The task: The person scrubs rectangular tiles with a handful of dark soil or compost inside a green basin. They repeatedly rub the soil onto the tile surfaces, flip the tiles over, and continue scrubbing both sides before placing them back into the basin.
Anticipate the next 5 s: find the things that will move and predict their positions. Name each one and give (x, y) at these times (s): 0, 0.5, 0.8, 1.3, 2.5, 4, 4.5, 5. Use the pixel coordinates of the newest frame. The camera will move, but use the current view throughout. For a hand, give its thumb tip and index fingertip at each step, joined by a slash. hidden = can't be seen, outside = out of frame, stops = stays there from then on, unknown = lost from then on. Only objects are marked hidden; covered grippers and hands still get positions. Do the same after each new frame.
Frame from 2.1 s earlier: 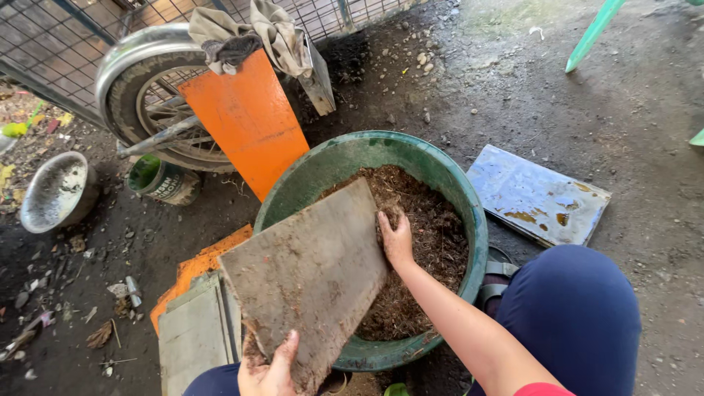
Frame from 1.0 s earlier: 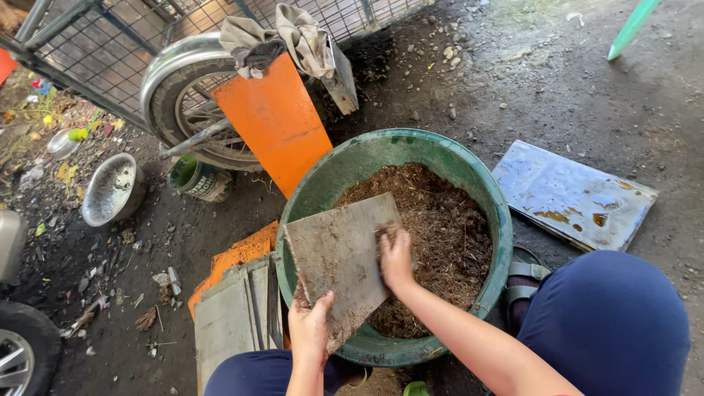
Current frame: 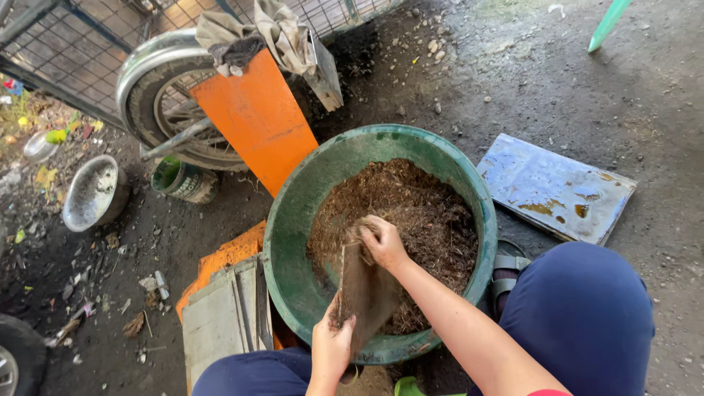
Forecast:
gray rectangular tile: (367, 295) (341, 294) (309, 269) (334, 261) (344, 272) (175, 244) (186, 316) (186, 316)
handful of dark soil: (362, 231) (418, 219) (403, 228) (415, 241) (366, 242) hidden hidden hidden
left hand: (352, 318)/(345, 296) (293, 332)/(274, 301) (259, 317)/(233, 292) (266, 281)/(255, 266) (341, 255)/(344, 245) (120, 262)/(117, 255) (196, 311)/(192, 305) (202, 250)/(193, 237)
right hand: (366, 228)/(365, 222) (416, 206)/(412, 207) (401, 209)/(391, 216) (401, 230)/(397, 239) (368, 242)/(363, 240) (414, 261)/(421, 243) (420, 281)/(423, 260) (374, 209)/(369, 208)

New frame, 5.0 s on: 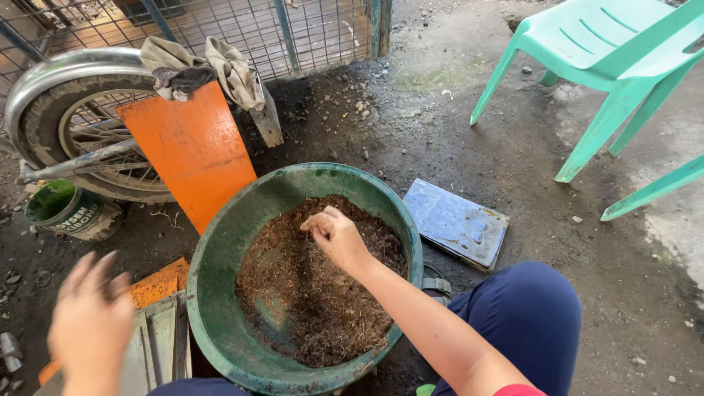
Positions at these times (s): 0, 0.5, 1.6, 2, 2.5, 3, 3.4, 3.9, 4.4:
oil-stained gray tile: (455, 222) (455, 222) (457, 226) (459, 200) (475, 150) (345, 231) (328, 255) (309, 250) (306, 244)
left hand: (123, 278)/(114, 263) (329, 344)/(309, 331) (315, 365)/(301, 354) (320, 348)/(309, 333) (324, 289)/(313, 276) (285, 267)/(283, 279) (301, 287)/(301, 290) (339, 286)/(327, 255) (327, 288)/(327, 259)
right hand: (318, 237)/(313, 236) (432, 228)/(434, 221) (490, 252)/(488, 261) (499, 213)/(500, 216) (513, 160)/(523, 168) (409, 217)/(413, 220) (372, 231)/(374, 235) (333, 268)/(337, 270) (328, 280)/(330, 271)

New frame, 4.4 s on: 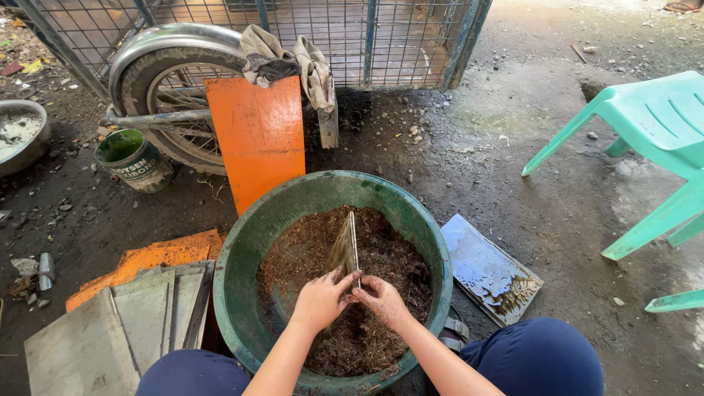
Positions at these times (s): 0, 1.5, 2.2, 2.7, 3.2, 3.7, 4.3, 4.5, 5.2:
oil-stained gray tile: (344, 251) (311, 258) (295, 281) (299, 282) (295, 287) (296, 290) (297, 292) (294, 292) (333, 298)
tile with streaky oil stains: (354, 244) (359, 274) (376, 232) (371, 239) stops
handful of dark soil: hidden hidden hidden hidden hidden hidden hidden (370, 319) (344, 294)
left hand: (351, 299)/(359, 270) (317, 281)/(311, 255) (279, 279)/(260, 260) (286, 280)/(267, 265) (280, 284)/(269, 274) (284, 297)/(273, 291) (284, 299)/(273, 293) (279, 295)/(268, 288) (303, 297)/(296, 292)
right hand: (354, 291)/(356, 283) (387, 275)/(392, 274) (406, 243)/(403, 242) (388, 273)/(390, 263) (370, 374)/(365, 342) (368, 359)/(357, 319) (368, 354)/(355, 329) (364, 354)/(355, 329) (329, 308)/(352, 279)

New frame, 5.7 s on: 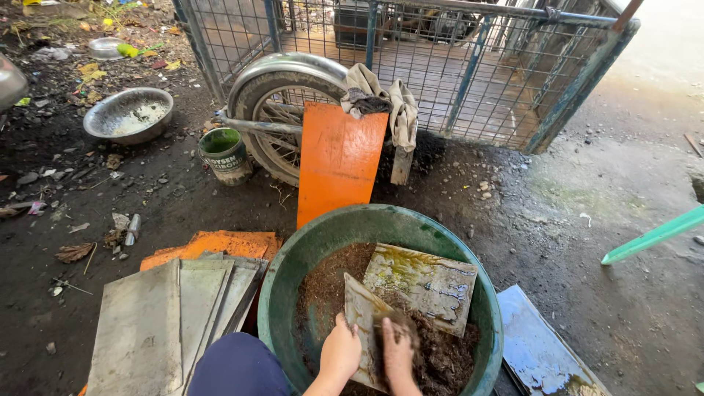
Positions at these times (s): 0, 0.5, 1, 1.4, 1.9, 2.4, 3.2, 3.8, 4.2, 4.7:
oil-stained gray tile: (372, 330) (370, 330) (352, 332) (346, 332) (351, 331) (349, 318) (349, 318) (340, 332) stops
handful of dark soil: (396, 327) (408, 337) hidden hidden hidden hidden hidden hidden hidden (406, 364)
left hand: (356, 325)/(343, 314) (351, 317)/(342, 311) (337, 319)/(327, 307) (330, 316)/(321, 307) (346, 317)/(334, 297) (370, 343)/(403, 337) (355, 333)/(361, 289) (326, 328)/(307, 306) (322, 333)/(302, 309) (326, 323)/(320, 319)
right hand: (385, 315)/(393, 318) (399, 337)/(409, 326) (448, 268)/(443, 288) (377, 299)/(384, 297) (445, 257)/(420, 266) (443, 282)/(413, 275) (434, 285)/(403, 280) (389, 360)/(385, 321) outside/(377, 348) outside/(394, 365)

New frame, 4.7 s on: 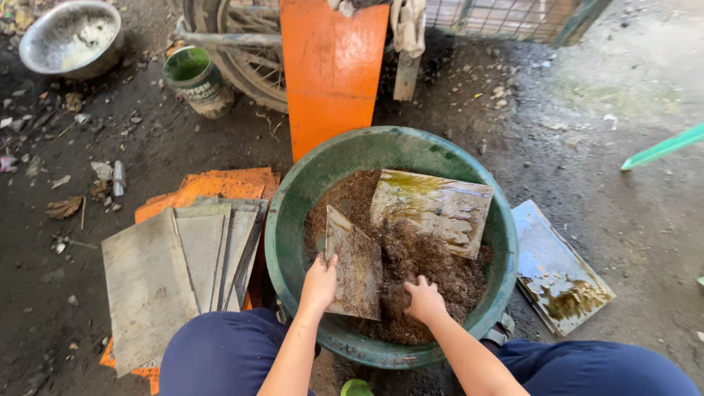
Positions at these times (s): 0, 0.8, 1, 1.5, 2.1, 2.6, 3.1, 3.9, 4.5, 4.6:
oil-stained gray tile: (353, 266) (391, 276) (385, 276) (394, 284) (388, 281) (376, 272) (380, 270) (394, 265) stops
handful of dark soil: (418, 280) (369, 244) (391, 244) (370, 237) (373, 238) (418, 288) (418, 284) (385, 263) (395, 268) (421, 280)
left hand: (336, 255)/(329, 251) (353, 260)/(341, 248) (360, 276)/(344, 257) (366, 296)/(348, 268) (352, 279)/(345, 264) (334, 255)/(334, 252) (342, 256)/(342, 253) (363, 251)/(360, 247) (367, 250)/(356, 243) (365, 250)/(356, 242)
right hand: (406, 312)/(406, 282) (357, 257)/(370, 239) (380, 254)/(392, 243) (365, 250)/(378, 237) (357, 249)/(374, 234) (402, 284)/(420, 279) (396, 280)/(413, 276) (376, 273)/(384, 256) (388, 277)/(395, 262) (403, 274)/(416, 266)

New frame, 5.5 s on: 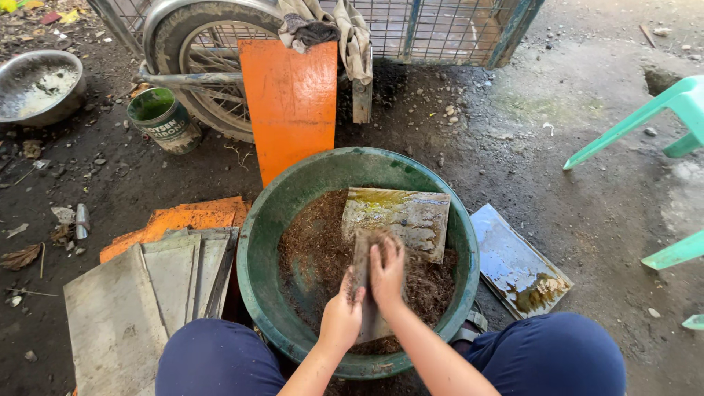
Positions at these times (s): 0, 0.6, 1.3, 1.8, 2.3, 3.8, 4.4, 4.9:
oil-stained gray tile: (371, 288) (377, 293) (343, 297) (344, 303) (346, 299) (369, 281) (370, 275) (358, 276)
handful of dark soil: (383, 244) (396, 231) (400, 261) (391, 275) (403, 290) (345, 253) (337, 247) (412, 233)
left hand: (361, 291)/(349, 266) (360, 303)/(352, 273) (334, 278)/(321, 249) (343, 288)/(347, 279) (336, 287)/(341, 277) (328, 274)/(329, 257) (328, 269)/(328, 258) (319, 272)/(319, 265)
right hand: (377, 251)/(383, 242) (389, 232)/(391, 229) (387, 256)/(396, 261) (373, 281)/(385, 281) (385, 301)/(408, 280) (350, 278)/(349, 249) (334, 265)/(334, 254) (406, 234)/(412, 223)

